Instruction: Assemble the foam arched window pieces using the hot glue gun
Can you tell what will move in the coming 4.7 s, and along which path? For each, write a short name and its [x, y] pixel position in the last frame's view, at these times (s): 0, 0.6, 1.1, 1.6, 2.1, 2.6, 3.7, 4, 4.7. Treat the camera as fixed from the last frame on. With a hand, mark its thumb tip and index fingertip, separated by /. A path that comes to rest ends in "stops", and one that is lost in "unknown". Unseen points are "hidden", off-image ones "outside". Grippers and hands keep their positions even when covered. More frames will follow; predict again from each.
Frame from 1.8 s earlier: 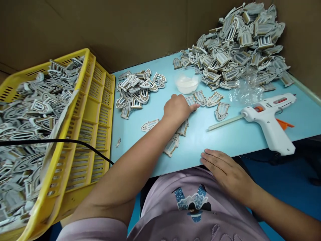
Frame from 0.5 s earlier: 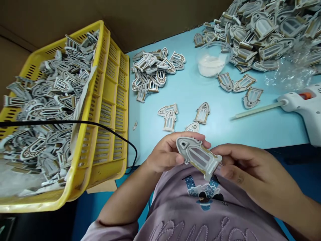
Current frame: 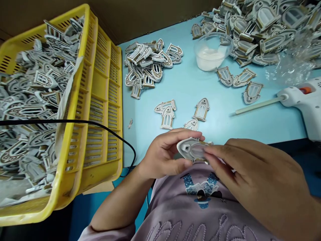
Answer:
white and gold foam arched window: [194, 150] [195, 151] [198, 150] [201, 146] [202, 143] [197, 144] hidden hidden hidden
left hand: [196, 169]/[204, 136] [192, 165]/[202, 134] [191, 160]/[200, 131] [195, 159]/[200, 132] [200, 155]/[197, 131] [187, 137]/[198, 127] [231, 84]/[220, 77] [243, 81]/[229, 67] [227, 86]/[221, 84]
right hand: [212, 154]/[210, 154] [215, 154]/[218, 164] [266, 151]/[264, 162] [215, 165]/[213, 164] [210, 169]/[201, 163] unknown

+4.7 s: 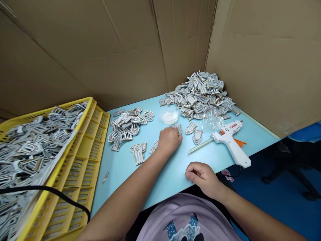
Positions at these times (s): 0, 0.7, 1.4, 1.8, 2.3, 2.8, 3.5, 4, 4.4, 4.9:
white and gold foam arched window: [178, 129] [167, 190] [137, 197] [147, 194] [150, 193] [159, 178] [159, 174] stops
white and gold foam arched window: [191, 129] [191, 129] [191, 129] [191, 129] [191, 129] [191, 129] [191, 128] [184, 147] [156, 192] [142, 191]
left hand: [180, 135]/[178, 133] [155, 209]/[156, 169] [122, 198]/[145, 180] [140, 190]/[159, 181] [142, 185]/[163, 180] [156, 171]/[158, 173] [193, 136]/[188, 129] [182, 155]/[182, 141] [139, 191]/[160, 174] [121, 181]/[150, 176]
right hand: [186, 173]/[188, 178] [174, 174]/[178, 187] [155, 202]/[151, 198] [157, 205]/[154, 209] [170, 180]/[168, 186] [201, 168]/[203, 176] [188, 178]/[190, 185] [194, 166]/[195, 171] [161, 202]/[160, 186] [152, 200]/[146, 189]

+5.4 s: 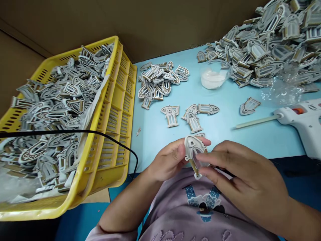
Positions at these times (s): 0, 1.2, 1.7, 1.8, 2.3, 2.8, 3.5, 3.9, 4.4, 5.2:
white and gold foam arched window: [197, 155] hidden hidden hidden [190, 119] stops
white and gold foam arched window: [249, 106] [249, 106] [247, 114] [244, 126] [212, 161] [192, 159] [198, 162] [203, 168] [206, 165] [200, 169]
left hand: [185, 144]/[208, 144] [228, 107]/[226, 95] [243, 122]/[247, 107] [239, 134]/[247, 115] [206, 171]/[212, 138] [180, 160]/[195, 140] [185, 155]/[202, 146] [195, 168]/[210, 152] [206, 175]/[215, 155] [191, 164]/[206, 155]
right hand: [207, 164]/[200, 158] [245, 152]/[248, 167] [258, 144]/[253, 155] [261, 141]/[251, 146] [227, 171]/[221, 170] [205, 172]/[202, 171] [210, 180]/[208, 178] [212, 170]/[210, 170] [214, 164]/[213, 167] [231, 159]/[231, 166]

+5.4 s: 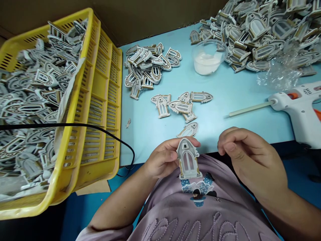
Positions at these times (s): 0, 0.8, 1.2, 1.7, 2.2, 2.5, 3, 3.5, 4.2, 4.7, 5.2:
white and gold foam arched window: [188, 159] [188, 113] [196, 118] stops
left hand: [177, 154]/[194, 145] [191, 117]/[186, 104] [219, 145]/[223, 116] unknown
right hand: [223, 145]/[223, 149] [256, 121]/[254, 122] [294, 119]/[285, 127] [145, 213]/[153, 105] [164, 188]/[139, 127] [113, 181]/[103, 93] [81, 87]/[107, 100] [153, 24]/[159, 47] [185, 112]/[182, 93] [184, 100]/[184, 107] [128, 102]/[132, 109]

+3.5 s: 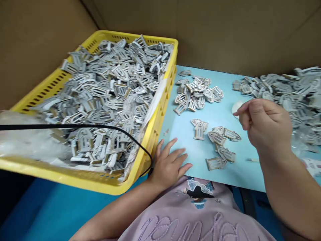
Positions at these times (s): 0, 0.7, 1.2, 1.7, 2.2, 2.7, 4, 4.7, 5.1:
left hand: [190, 165]/[191, 153] [204, 134]/[203, 115] [210, 136]/[215, 127] [229, 184]/[223, 177] [207, 164]/[207, 158] [178, 155]/[168, 131] [202, 146]/[201, 141] [186, 134]/[196, 131] [167, 128]/[200, 125]
right hand: [253, 104]/[235, 103] [218, 142]/[218, 125] [225, 136]/[221, 139] [191, 125]/[190, 129] [166, 127]/[168, 127] [189, 157]/[194, 164] [213, 132]/[195, 134] [208, 148]/[207, 135] [185, 204]/[180, 153]

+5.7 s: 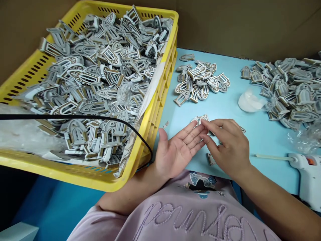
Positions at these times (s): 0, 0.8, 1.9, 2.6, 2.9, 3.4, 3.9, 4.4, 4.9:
left hand: [159, 125]/[199, 124] [185, 148]/[198, 141] [192, 169]/[195, 158] [173, 138]/[179, 136] [186, 155]/[189, 142] [186, 159]/[193, 151] [189, 164]/[197, 153] [192, 169]/[201, 164] [193, 171]/[200, 165]
right hand: [205, 132]/[200, 122] [209, 119]/[210, 121] [159, 129]/[153, 124] [174, 116]/[173, 115] [187, 130]/[182, 129] [181, 149]/[183, 148] [179, 123]/[181, 128] [169, 118]/[175, 121] [168, 123]/[164, 127]

